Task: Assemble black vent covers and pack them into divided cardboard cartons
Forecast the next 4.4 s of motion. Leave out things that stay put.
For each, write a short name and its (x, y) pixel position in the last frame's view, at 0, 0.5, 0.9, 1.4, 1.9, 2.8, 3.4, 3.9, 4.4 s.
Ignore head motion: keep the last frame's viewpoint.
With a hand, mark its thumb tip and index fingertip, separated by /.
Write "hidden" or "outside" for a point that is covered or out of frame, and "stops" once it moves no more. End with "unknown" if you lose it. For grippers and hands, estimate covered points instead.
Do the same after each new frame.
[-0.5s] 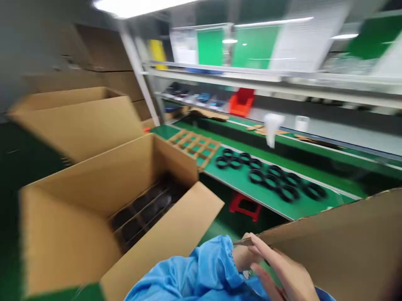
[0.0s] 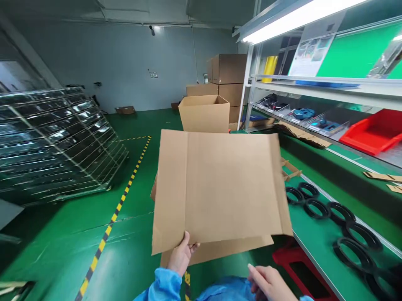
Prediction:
flat cardboard sheet: (220, 191) (206, 193) (207, 186) (206, 192) (211, 193) (211, 203) (209, 203) stops
left hand: (191, 231)/(190, 230) (191, 210)/(193, 208) (188, 191)/(189, 190) (203, 195)/(205, 200) (205, 202)/(200, 193) (205, 214)/(196, 203) (194, 217)/(192, 208) (191, 189)/(185, 187) (191, 190)/(187, 187)
right hand: (250, 264)/(250, 282) (235, 206)/(237, 210) (223, 191)/(224, 193) (225, 198)/(224, 201) (217, 200)/(217, 205) (227, 203)/(230, 195) (223, 208)/(220, 200) (221, 179)/(225, 173) (218, 191)/(219, 183)

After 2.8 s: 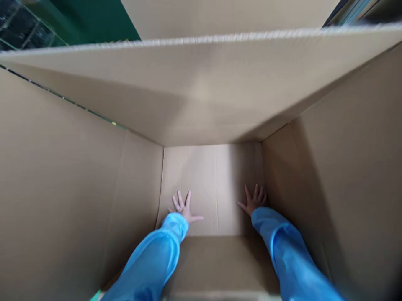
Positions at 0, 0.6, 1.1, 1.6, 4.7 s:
flat cardboard sheet: (214, 189) (211, 191) (211, 189) (207, 189) (245, 210)
left hand: (201, 216)/(190, 192) (184, 219)/(183, 200) (181, 169)/(171, 162) (182, 170)/(175, 163) (239, 235)/(234, 220)
right hand: (239, 202)/(247, 187) (233, 213)/(229, 197) (237, 156)/(246, 146) (228, 178)/(232, 162) outside

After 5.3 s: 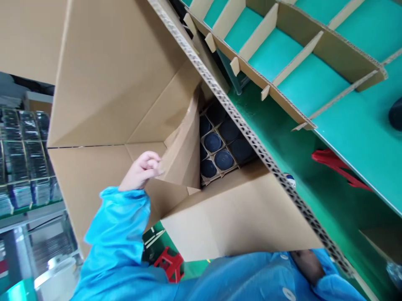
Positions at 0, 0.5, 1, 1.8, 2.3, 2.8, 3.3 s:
flat cardboard sheet: (182, 150) (203, 143) (203, 149) (206, 154) (206, 153) (197, 160) (197, 160)
cardboard divider grid: (295, 50) (295, 50) (295, 50) (295, 50) (295, 50) (295, 50) outside
left hand: (165, 171)/(162, 160) (251, 153)/(235, 127) (225, 141)/(219, 130) (191, 151)/(183, 146) (189, 150)/(181, 146) (189, 154)/(191, 152) (158, 119)/(165, 112)

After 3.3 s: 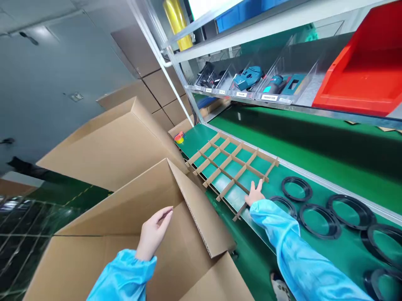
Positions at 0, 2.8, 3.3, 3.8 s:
cardboard divider grid: (231, 170) (146, 271) (161, 260) (172, 251)
left hand: (171, 215)/(172, 211) outside unknown

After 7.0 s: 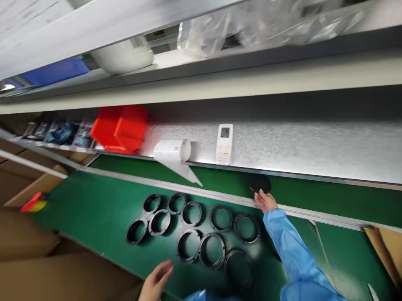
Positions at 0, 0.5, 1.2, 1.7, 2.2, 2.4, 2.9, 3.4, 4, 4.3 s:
black round louvered vent cover: (260, 185) (181, 258) (150, 283) (147, 282) (144, 236) (140, 237) (130, 230) hidden hidden hidden
right hand: (259, 188)/(262, 194) (192, 266)/(195, 262) (159, 258)/(151, 269) outside/(137, 275) (136, 257)/(135, 227) (129, 253)/(131, 228) (124, 239)/(133, 221) (269, 273)/(265, 264) outside outside

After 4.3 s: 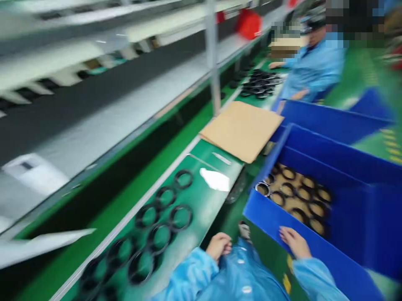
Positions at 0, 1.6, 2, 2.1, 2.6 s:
bunch of black plastic rings: (275, 187) hidden hidden hidden (237, 193)

